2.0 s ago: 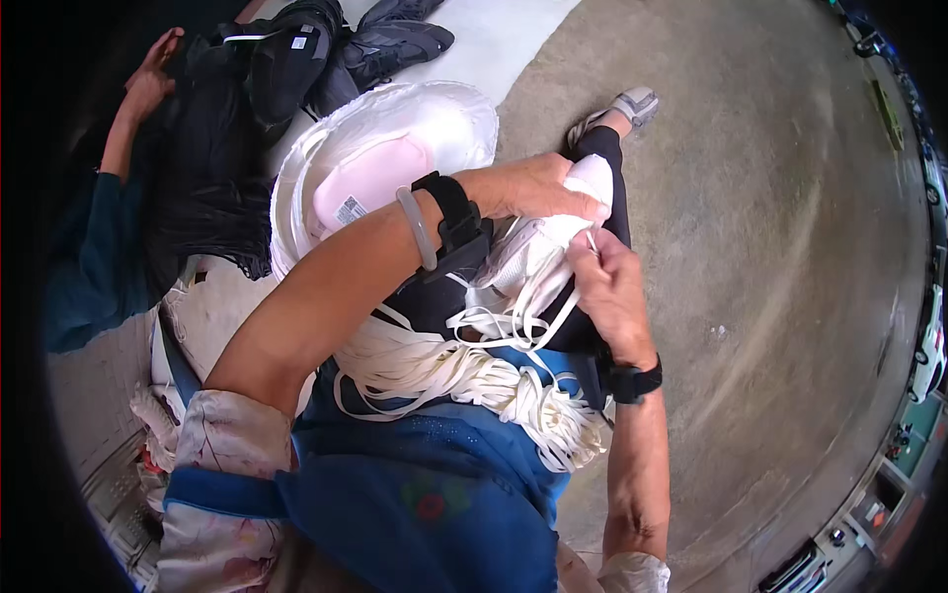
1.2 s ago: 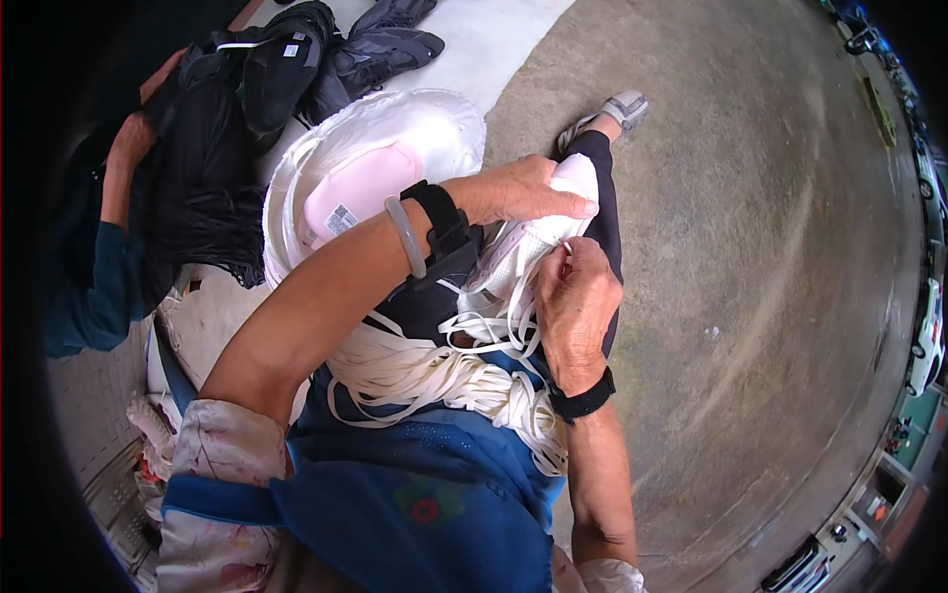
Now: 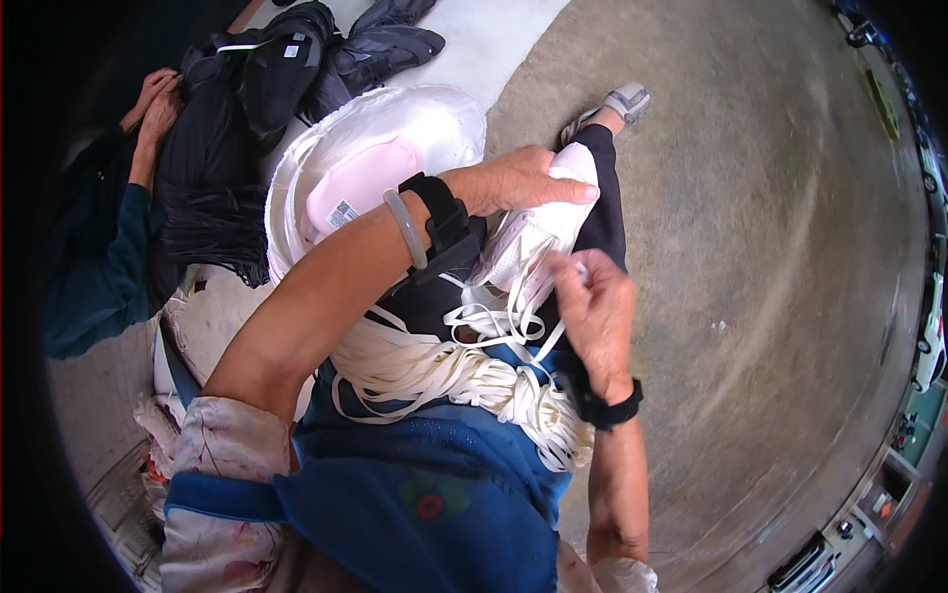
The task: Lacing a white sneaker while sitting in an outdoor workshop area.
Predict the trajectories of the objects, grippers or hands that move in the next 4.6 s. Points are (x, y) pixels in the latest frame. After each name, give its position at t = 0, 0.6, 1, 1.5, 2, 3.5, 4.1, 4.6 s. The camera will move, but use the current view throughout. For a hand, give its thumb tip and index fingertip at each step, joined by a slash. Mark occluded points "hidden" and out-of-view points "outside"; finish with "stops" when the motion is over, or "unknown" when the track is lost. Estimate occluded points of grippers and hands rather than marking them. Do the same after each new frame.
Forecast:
white and pink sneaker upper: (539, 230) (535, 235) (552, 237) (551, 219) (563, 211) (543, 223) (542, 222) (541, 232)
white flat shoelace: (527, 314) (476, 308) (497, 304) (531, 286) (554, 270) (530, 278) (526, 279) (530, 306)
left hand: (595, 198)/(575, 199) (587, 204)/(565, 194) (570, 171)/(549, 130) (500, 282)/(493, 253) (517, 254)/(515, 227) (493, 274)/(510, 290) (500, 278)/(509, 292) (500, 297)/(518, 328)
right hand: (555, 260)/(562, 278) (493, 282)/(496, 287) (528, 294)/(559, 296) (559, 277)/(576, 282) (574, 264)/(591, 264) (560, 274)/(570, 270) (553, 285)/(565, 279) (557, 324)/(554, 319)

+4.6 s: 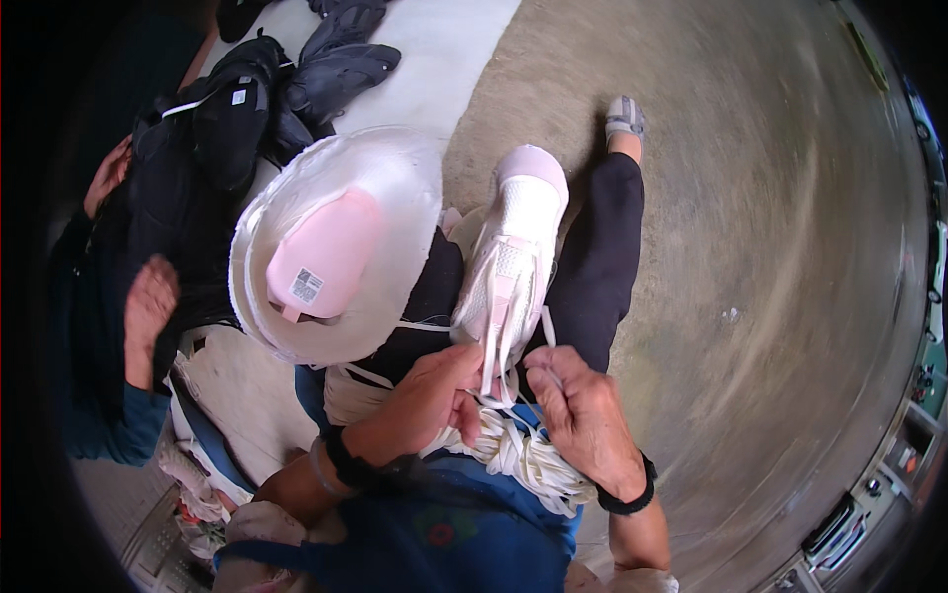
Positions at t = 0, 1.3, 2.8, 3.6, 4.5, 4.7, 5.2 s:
white and pink sneaker upper: (512, 264) (510, 242) (493, 289) (484, 297) (525, 288) (535, 322) (461, 391)
white flat shoelace: (507, 353) (541, 376) (326, 281) (760, 467) (893, 421) (896, 440) outside
left hand: (473, 345)/(500, 371) (534, 257)/(572, 277) unknown

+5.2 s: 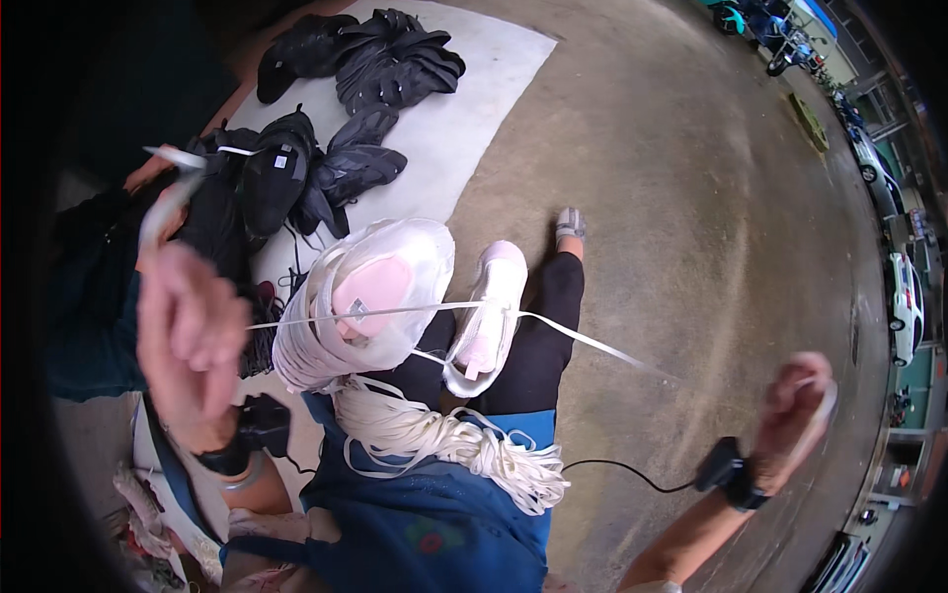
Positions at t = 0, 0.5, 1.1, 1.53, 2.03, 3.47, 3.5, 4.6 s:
white and pink sneaker upper: (489, 317) (486, 312) (476, 308) (475, 311) (468, 297) (507, 308) (508, 308) (506, 300)
white flat shoelace: (496, 307) (479, 308) (489, 303) (471, 322) (469, 323) (508, 309) (508, 310) (481, 305)
left hand: (149, 262)/(179, 282) (408, 314)/(434, 321) (473, 274)/(473, 259) (504, 281)/(483, 271) (510, 279)/(498, 286) (478, 305)/(471, 306) (478, 306)/(471, 307) (472, 302)/(470, 308)
right hand: (826, 369)/(804, 353) (526, 313)/(530, 310) (506, 312)/(516, 313) (507, 311)/(516, 312) (510, 312)/(519, 314) (503, 330)/(515, 325) stops

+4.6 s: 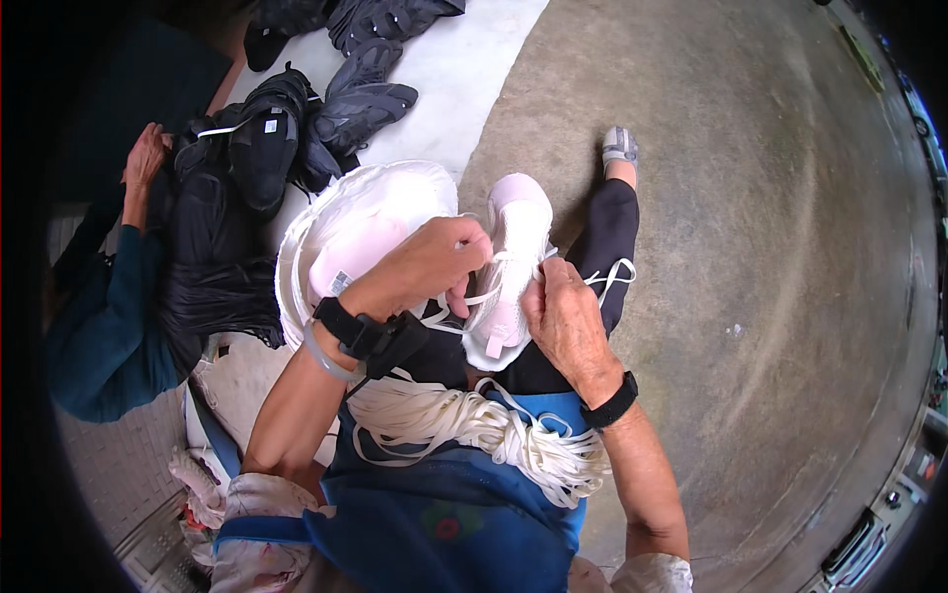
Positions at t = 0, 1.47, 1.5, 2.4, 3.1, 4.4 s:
white and pink sneaker upper: (510, 273) (514, 274) (513, 274) (512, 270) (515, 270) (480, 266)
white flat shoelace: (501, 259) (510, 259) (509, 258) (579, 285) (582, 284) (569, 252)
left hand: (485, 259)/(486, 265) (494, 248)/(499, 251) (494, 245)/(499, 249) (492, 239)/(491, 259) (516, 239)/(498, 264) (456, 288)/(454, 291)
right hand: (534, 288)/(546, 278) (512, 320)/(507, 297) (506, 322)/(499, 297) (494, 307)/(485, 287) (494, 306)/(501, 292) (520, 288)/(524, 274)

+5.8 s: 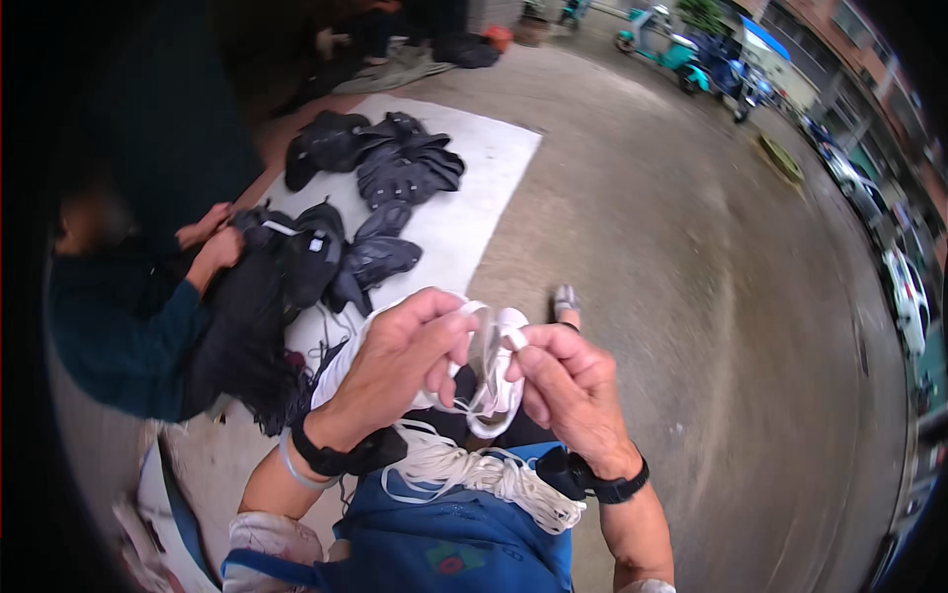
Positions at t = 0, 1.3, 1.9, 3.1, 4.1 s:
white flat shoelace: (489, 356) (547, 221) (653, 164) (534, 336) (491, 374)
left hand: (463, 314)/(476, 325) (592, 11)/(627, 65) outside (485, 335)/(504, 380) (475, 391)/(478, 397)
right hand: (519, 355)/(500, 347) (700, 26)/(683, 33) outside unknown

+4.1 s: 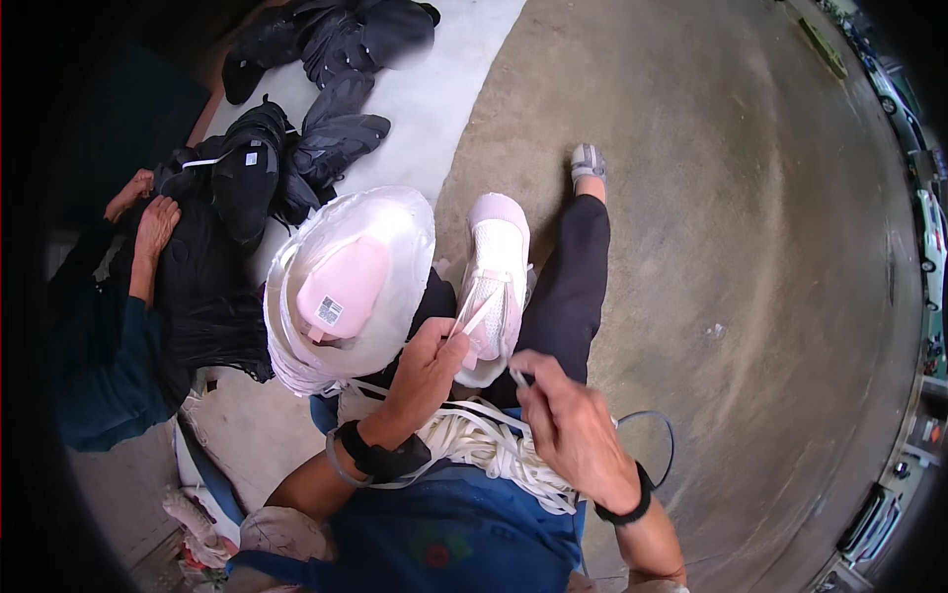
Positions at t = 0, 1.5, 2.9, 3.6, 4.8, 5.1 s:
white flat shoelace: (480, 314) (531, 332) (486, 306) (492, 289) (506, 296) (503, 296)
left hand: (461, 333)/(467, 337) (546, 439)/(534, 428) (411, 418)/(414, 452) (147, 424)/(154, 427) (460, 290)/(451, 292) (465, 285)/(455, 287)
right hand: (514, 406)/(519, 371) (531, 334)/(536, 316) (506, 363)/(485, 374) (633, 300)/(624, 305) (541, 386)/(543, 382) (552, 379)/(553, 369)

